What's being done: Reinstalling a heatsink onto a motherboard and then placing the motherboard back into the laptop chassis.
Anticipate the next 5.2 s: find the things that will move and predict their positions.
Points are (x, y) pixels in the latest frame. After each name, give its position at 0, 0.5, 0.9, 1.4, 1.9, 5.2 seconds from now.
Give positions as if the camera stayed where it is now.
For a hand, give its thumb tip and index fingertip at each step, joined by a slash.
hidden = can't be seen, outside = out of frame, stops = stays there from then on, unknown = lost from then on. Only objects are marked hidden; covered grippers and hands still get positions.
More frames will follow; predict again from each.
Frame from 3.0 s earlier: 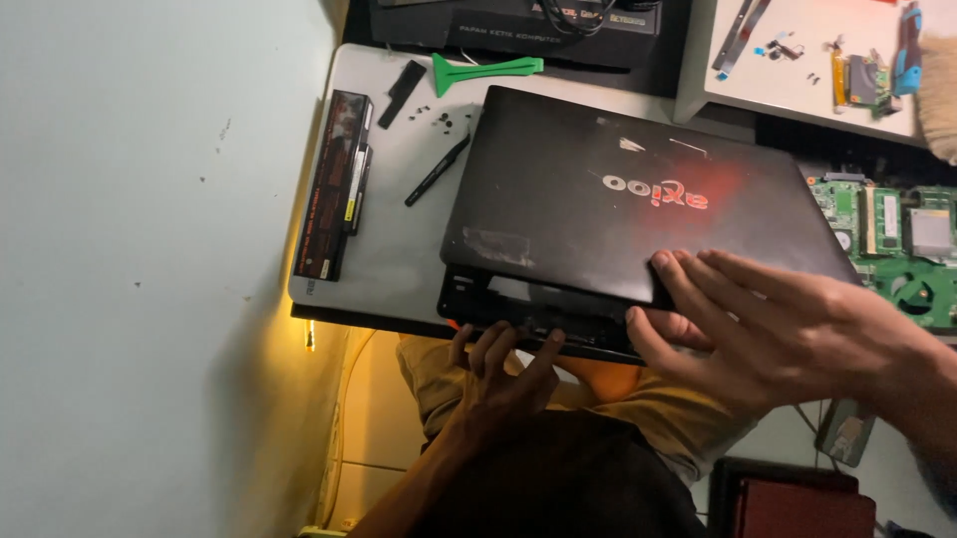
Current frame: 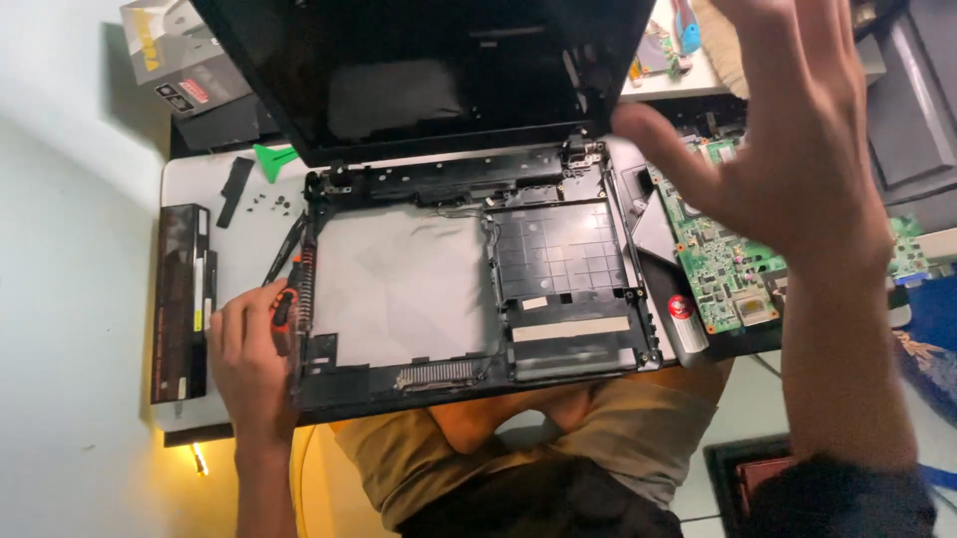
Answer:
orange and black screwdriver: (284, 306) (282, 306) (266, 290) (283, 284) stops
left hand: (290, 305)/(281, 283) (299, 311)/(279, 287) (271, 303)/(257, 289) (460, 298)/(456, 235) (465, 294)/(460, 233) (475, 334)/(489, 266)

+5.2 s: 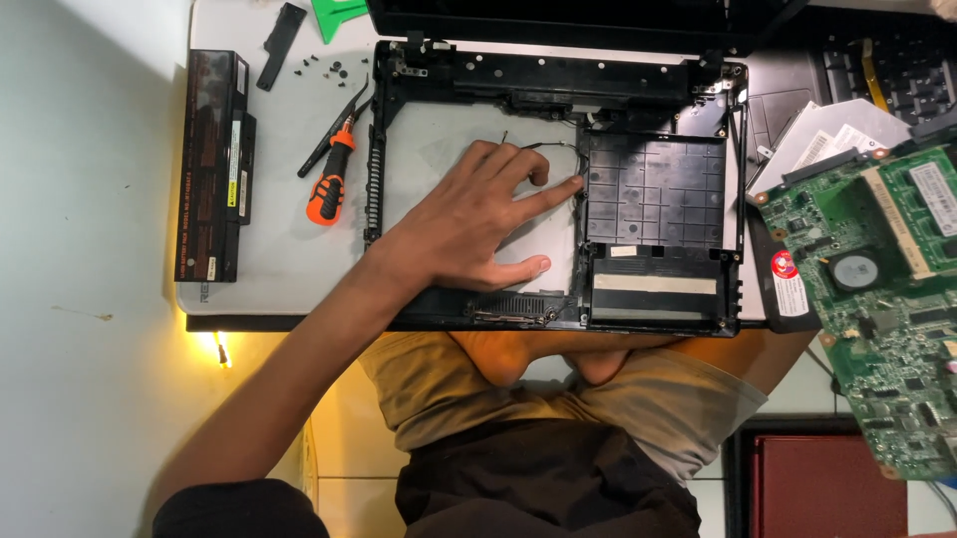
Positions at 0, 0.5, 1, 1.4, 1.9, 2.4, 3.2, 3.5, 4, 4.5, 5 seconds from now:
green laptop motherboard: hidden hidden (821, 217) (587, 114) (587, 201) (605, 212) (537, 216) (528, 209) (522, 204) (519, 206) (511, 209)
left hand: (545, 262)/(577, 184) (524, 235)/(568, 185) (503, 209)/(518, 193) (443, 165)/(523, 131) (496, 139)/(492, 152) (473, 121)/(469, 134) (357, 103)/(371, 91) (365, 100)/(370, 86) (347, 105)/(378, 88) (365, 102)/(376, 88) (356, 100)/(372, 83)

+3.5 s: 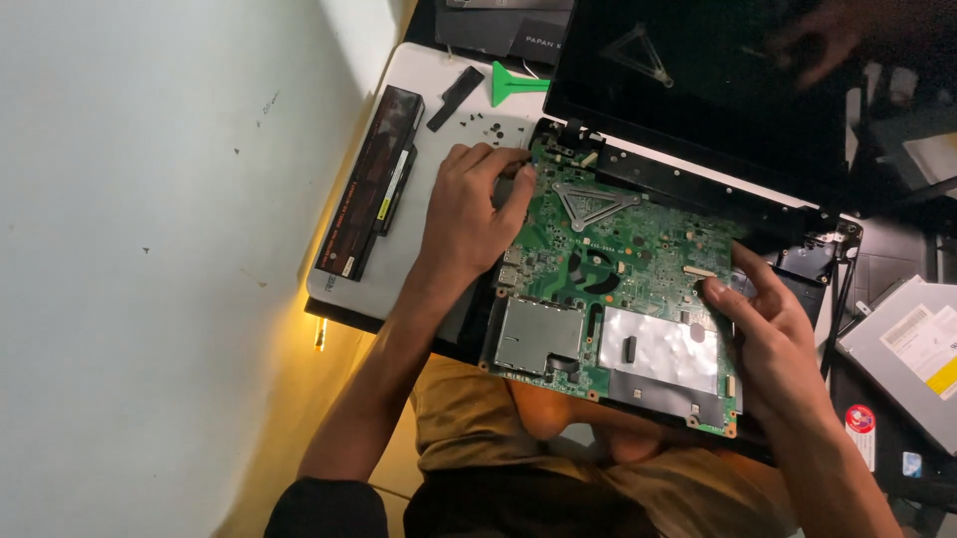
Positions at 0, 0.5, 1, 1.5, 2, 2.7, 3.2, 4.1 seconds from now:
green laptop motherboard: (621, 291) (618, 284) (617, 283) (610, 282) (611, 281) (606, 271) (586, 264) (595, 274)
left hand: (528, 172)/(530, 159) (513, 172)/(536, 162) (529, 174)/(535, 161) (524, 171)/(533, 157) (522, 174)/(532, 156) (527, 174)/(530, 145) (510, 164)/(514, 130) (519, 179)/(517, 161)
right hand: (712, 288)/(729, 246) (714, 287)/(735, 244) (713, 291)/(730, 246) (715, 296)/(724, 254) (709, 298)/(714, 253) (696, 294)/(706, 263) (669, 282)/(705, 279) (673, 294)/(695, 281)

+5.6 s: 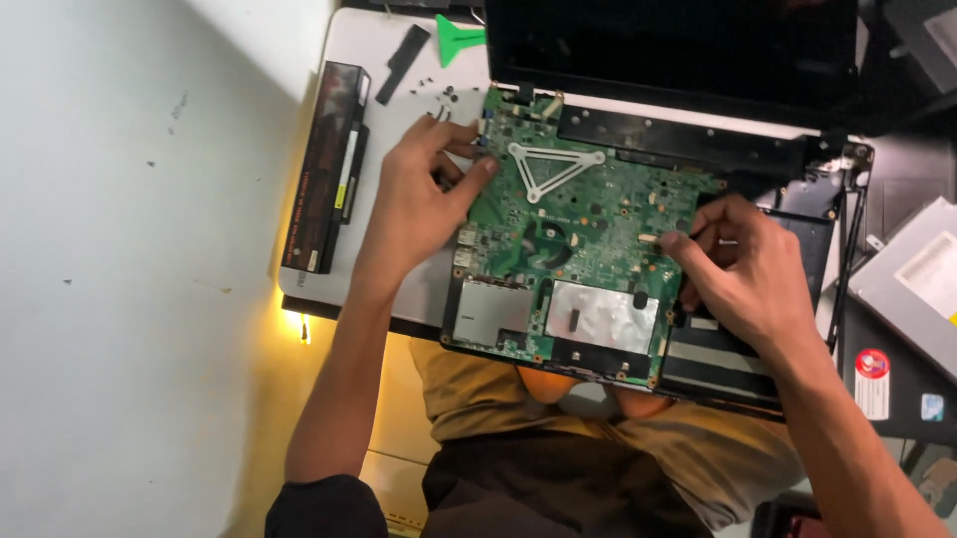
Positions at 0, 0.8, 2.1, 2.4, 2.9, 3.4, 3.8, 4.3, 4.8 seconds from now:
right hand: (667, 238)/(686, 245) (664, 221)/(701, 213) (585, 140)/(566, 118) (585, 141)/(552, 100) (596, 138)/(560, 99) (540, 125)/(510, 97) (541, 125)/(527, 104) (541, 129)/(524, 113) (538, 145)/(532, 114)

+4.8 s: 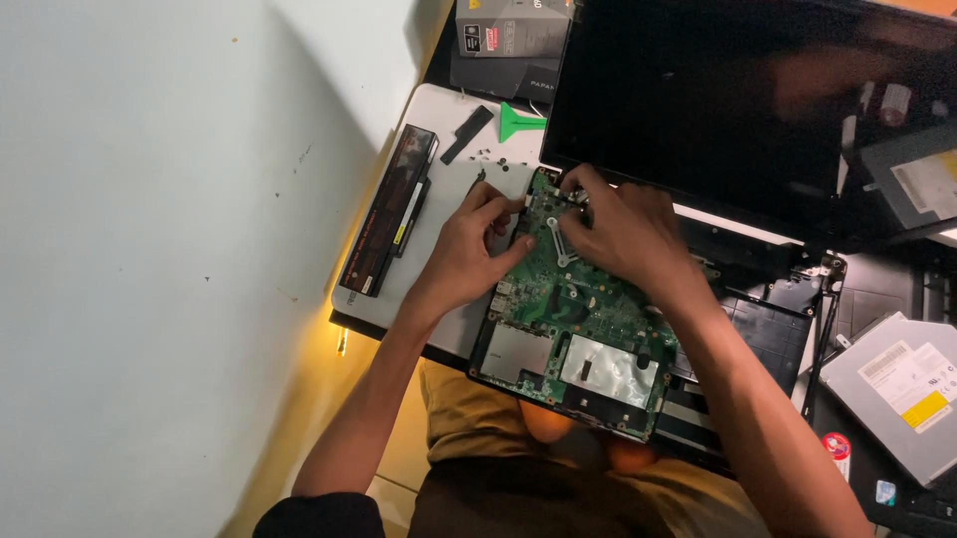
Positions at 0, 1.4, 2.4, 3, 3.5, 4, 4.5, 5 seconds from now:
black tweezers: hidden hidden (488, 209) (551, 211) (602, 193) (603, 197) (602, 195) (617, 202)
left hand: (531, 235)/(526, 203) (527, 236)/(525, 203) (479, 213)/(469, 213) (533, 204)/(538, 210) (535, 201)/(533, 164) (538, 201)/(540, 165) stops
right hand: (573, 222)/(570, 195) (568, 222)/(562, 201) (586, 230)/(570, 189) (557, 254)/(548, 219) (601, 197)/(606, 192) (591, 197)/(595, 182) (581, 185)/(583, 183) (588, 196)/(594, 190)

